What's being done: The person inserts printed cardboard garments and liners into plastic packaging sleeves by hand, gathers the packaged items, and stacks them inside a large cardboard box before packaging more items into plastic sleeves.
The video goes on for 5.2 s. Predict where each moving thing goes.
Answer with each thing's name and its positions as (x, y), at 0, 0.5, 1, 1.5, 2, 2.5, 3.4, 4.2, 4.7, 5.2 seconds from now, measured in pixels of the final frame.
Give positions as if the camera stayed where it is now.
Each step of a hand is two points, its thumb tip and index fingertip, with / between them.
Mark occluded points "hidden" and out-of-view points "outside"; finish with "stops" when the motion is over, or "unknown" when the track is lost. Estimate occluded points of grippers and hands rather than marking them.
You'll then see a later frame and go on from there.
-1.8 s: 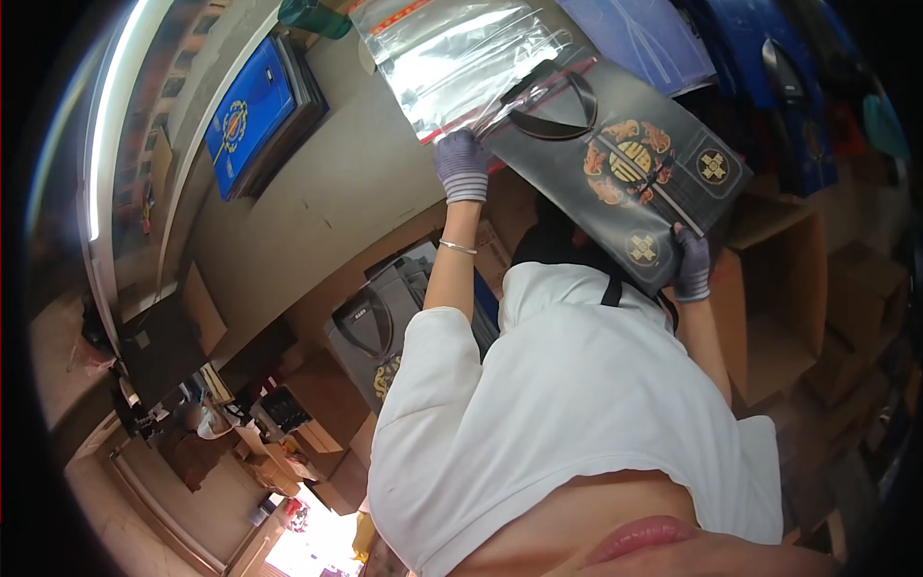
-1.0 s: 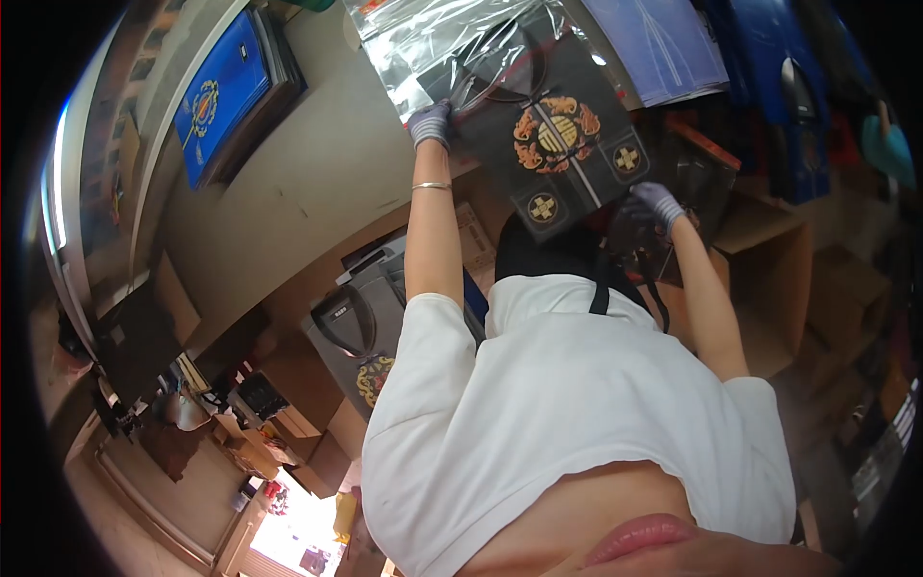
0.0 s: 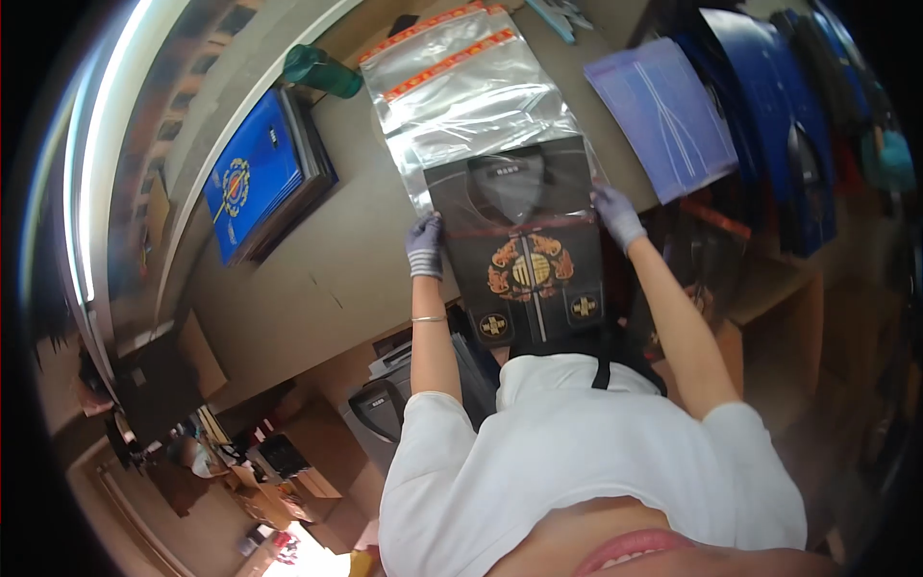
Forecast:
black paper shirt with orange and gold emblem: (525, 257) (538, 245) (505, 207) (484, 122) (514, 140) (514, 140) (514, 140) (502, 183) (502, 194) (489, 186)
clear plastic sleeve with orange header: (490, 141) (534, 230) (497, 208) (474, 120) (498, 145) (497, 133) (516, 148) (507, 178) (508, 189) (492, 181)
lavender paper trousers liner: (663, 120) (663, 120) (663, 120) (663, 120) (659, 119) (699, 203) (560, 185) (509, 176) (505, 186) (494, 185)
left hand: (437, 209)/(436, 210) (484, 335)/(483, 340) (533, 348)/(536, 331) (440, 139)/(419, 127) (519, 218)/(510, 205) (534, 192)/(533, 190) (555, 209)/(551, 203) (483, 278)/(505, 278) (491, 273)/(495, 273) (471, 274)/(492, 267)
right hand: (592, 194)/(593, 184) (615, 319)/(614, 315) (629, 227)/(618, 214) (594, 210)/(562, 181) (669, 167)/(665, 197) (702, 281)/(693, 282) (581, 244)/(570, 243) (525, 278)/(521, 267) (520, 278)/(517, 271) (655, 320)/(654, 305)

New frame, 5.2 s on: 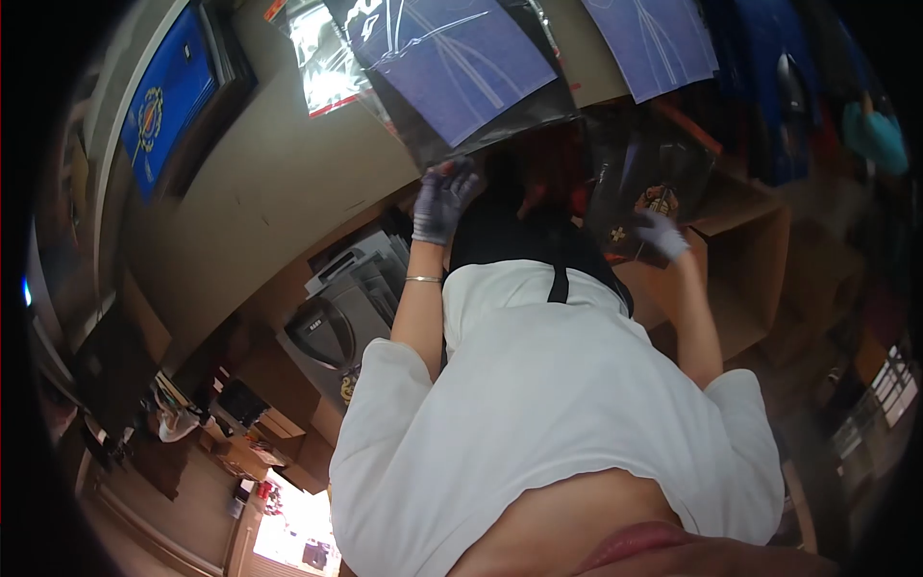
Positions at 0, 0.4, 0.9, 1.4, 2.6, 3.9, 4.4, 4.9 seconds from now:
black paper shirt with orange and gold emblem: (454, 61) (439, 50) (525, 17) (791, 270) (660, 172) hidden hidden hidden
clear plastic sleeve with orange header: (454, 61) (435, 51) (473, 25) (757, 258) (639, 176) (653, 243) (647, 258) (658, 272)
lavender paper trousers liner: (461, 61) (446, 57) (495, 42) hidden (654, 169) hidden hidden hidden
stack of packaged paper garments with orange headers: (652, 180) (652, 180) (652, 180) (652, 180) (634, 168) (677, 205) (667, 219) (681, 231)
thin red plastic strip: hidden hidden hidden hidden hidden (597, 92) (634, 94) (630, 168)
left hand: (426, 170)/(451, 161) (358, 166)/(391, 136) (481, 123)/(479, 68) (734, 254)/(745, 244) (604, 166)/(580, 152) (634, 206)/(638, 172) (646, 198)/(655, 167) (641, 197)/(653, 173)
right hand: (634, 230)/(634, 214) (569, 96)/(558, 99) (549, 168)/(553, 147) (651, 366)/(661, 355) (665, 169)/(687, 150) (711, 246)/(713, 238) (708, 250)/(709, 243) (743, 261)/(744, 252)

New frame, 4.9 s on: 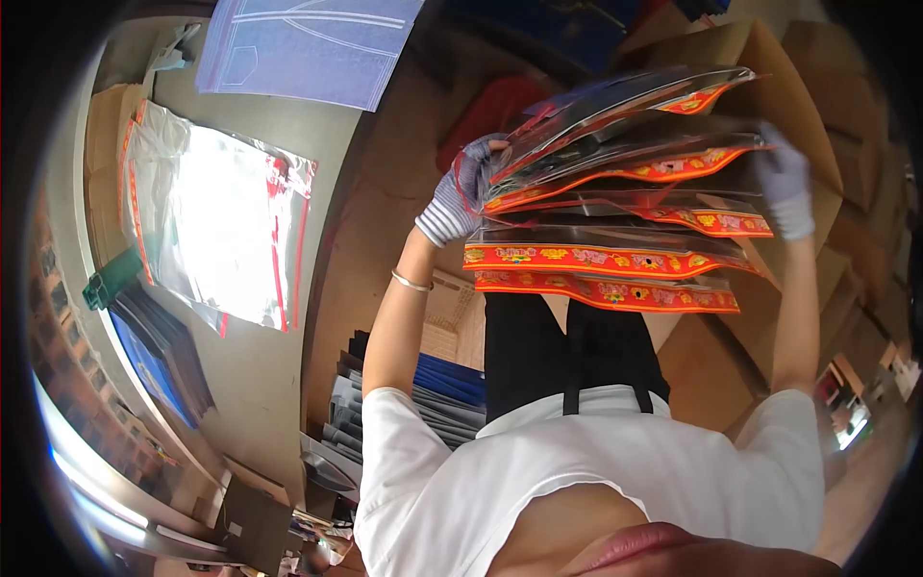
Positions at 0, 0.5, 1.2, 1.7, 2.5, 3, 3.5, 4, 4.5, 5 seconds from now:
black paper shirt with orange and gold emblem: hidden hidden hidden hidden (641, 248) (705, 214) (732, 199) (747, 191) (721, 185) (710, 174)
clear plastic sleeve with orange header: (603, 291) (608, 277) (588, 293) (579, 237) (642, 235) (789, 295) (833, 223) (747, 191) (721, 185) (710, 174)
lavender paper trousers liner: hidden hidden hidden (575, 258) (654, 251) (804, 329) (837, 248) (751, 191) (725, 181) (716, 172)
stack of packaged paper garments with orange headers: (613, 195) (613, 189) (622, 191) (614, 146) (678, 255) (820, 265) (858, 198) (759, 190) (728, 184) (714, 175)
thin red plastic strip: (461, 180) (749, 166) hidden hidden hidden hidden hidden hidden hidden hidden
left hand: (511, 200)/(503, 154) (508, 199)/(501, 156) (513, 194)/(509, 161) (500, 185)/(493, 166) (551, 213)/(536, 196) (708, 254)/(682, 222) (819, 152)/(809, 137) (729, 147)/(713, 149) (708, 146)/(692, 139) (700, 146)/(683, 136)
right hand: (750, 160)/(743, 145) (811, 182)/(814, 152) (714, 117)/(695, 98) (720, 160)/(697, 155) (761, 284)/(726, 244) (813, 359)/(827, 293) (851, 274)/(850, 249) (775, 211)/(784, 211) (747, 203)/(755, 204) (716, 222)/(715, 218)

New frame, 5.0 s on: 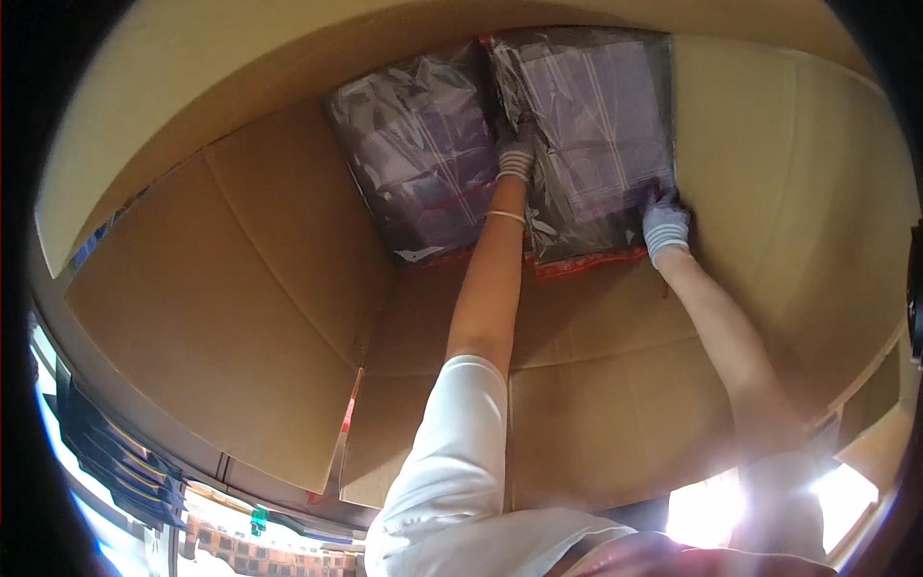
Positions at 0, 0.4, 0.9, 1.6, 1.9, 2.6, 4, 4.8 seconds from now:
black paper shirt with orange and gold emblem: (588, 137) (582, 128) (575, 118) (575, 118) (575, 118) (575, 118) (592, 115) (593, 113)
clear plastic sleeve with orange header: (588, 137) (582, 128) (575, 118) (575, 118) (575, 118) (575, 118) (592, 115) (593, 113)
lavender paper trousers liner: (594, 127) (594, 121) (588, 111) (588, 111) (588, 111) (588, 111) (605, 100) (608, 100)
stack of packaged paper garments with orange headers: (588, 144) (582, 136) (574, 126) (574, 126) (574, 126) (574, 126) (587, 128) (590, 126)
left hand: (528, 112)/(499, 111) (533, 122)/(502, 108) (433, 180)/(410, 150) (413, 178)/(402, 163) (495, 188)/(486, 179) (507, 270)/(505, 268) (521, 142)/(512, 125) (521, 127)/(518, 126)
right hand: (656, 214)/(655, 198) (606, 225)/(609, 228) (509, 200)/(504, 194) (519, 182)/(499, 173) (510, 149)/(493, 140) (474, 245)/(466, 237) (535, 162)/(533, 149) (548, 179)/(546, 163)

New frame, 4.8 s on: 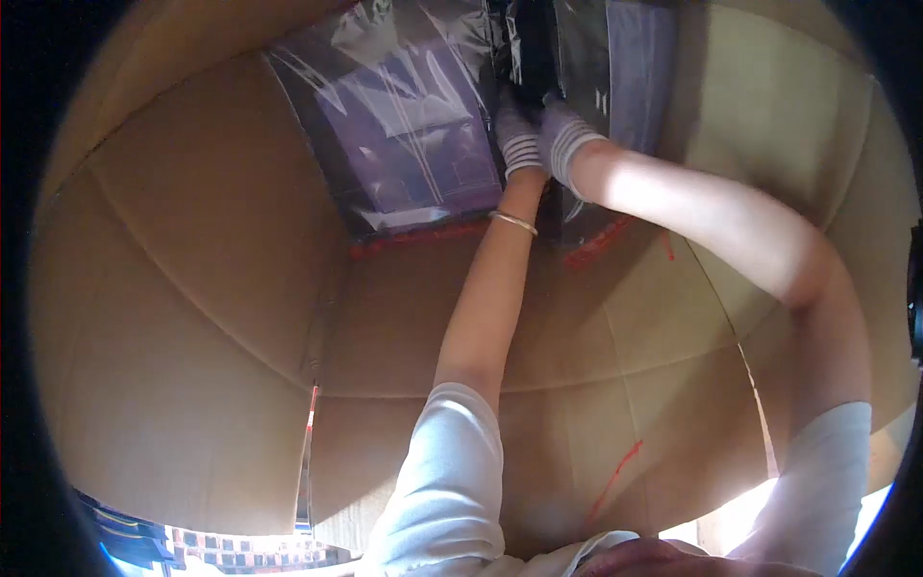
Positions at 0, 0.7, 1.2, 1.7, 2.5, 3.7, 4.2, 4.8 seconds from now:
black paper shirt with orange and gold emblem: (613, 87) (598, 85) (592, 79) stops
clear plastic sleeve with orange header: (613, 87) (598, 85) (592, 79) stops
lavender paper trousers liner: (637, 75) (616, 72) (612, 67) (604, 65) stops
stack of packaged paper garments with orange headers: (609, 101) (594, 99) (592, 89) (586, 80) stops
thin red plastic strip: (617, 473) (617, 473) (617, 473) (617, 473) (617, 473) (558, 463) (518, 503) (455, 555)
left hand: (522, 94)/(516, 91) (523, 104)/(526, 101) (491, 108)/(493, 106) (408, 158)/(396, 113) (580, 535)/(555, 487) (532, 490)/(518, 480) (526, 486)/(517, 471) (523, 515)/(515, 504)
right hand: (552, 162)/(549, 140) (517, 152)/(522, 146) (508, 116)/(491, 107) (523, 124)/(499, 113) unknown

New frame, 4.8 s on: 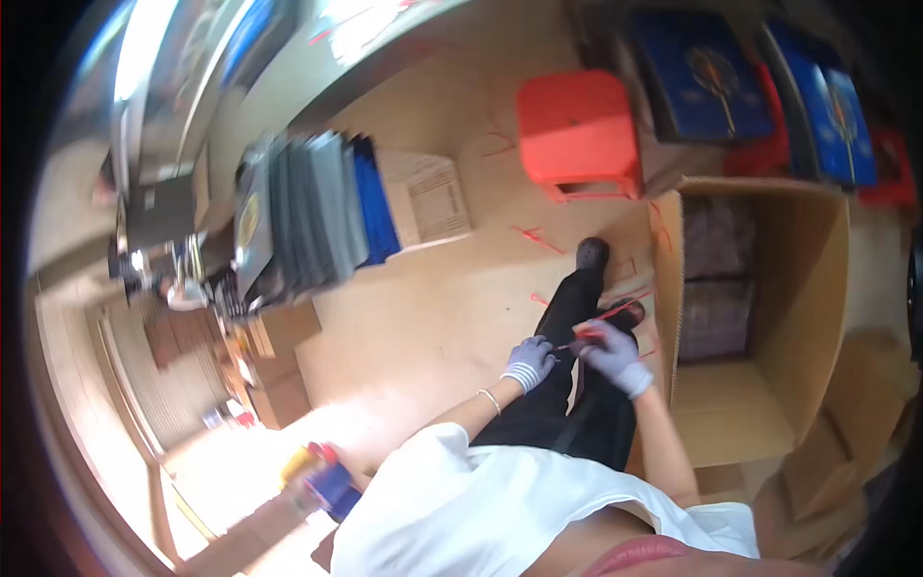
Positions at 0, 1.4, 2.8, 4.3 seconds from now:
stack of gray paper shirts with gold emblem: (281, 216) (281, 216) (281, 216) (245, 212)
left hand: (549, 356)/(547, 344) (406, 136)/(424, 141) outside (228, 217)/(236, 215)
right hand: (589, 358)/(589, 333) (710, 140)/(711, 140) (772, 59)/(759, 56) (251, 185)/(258, 184)

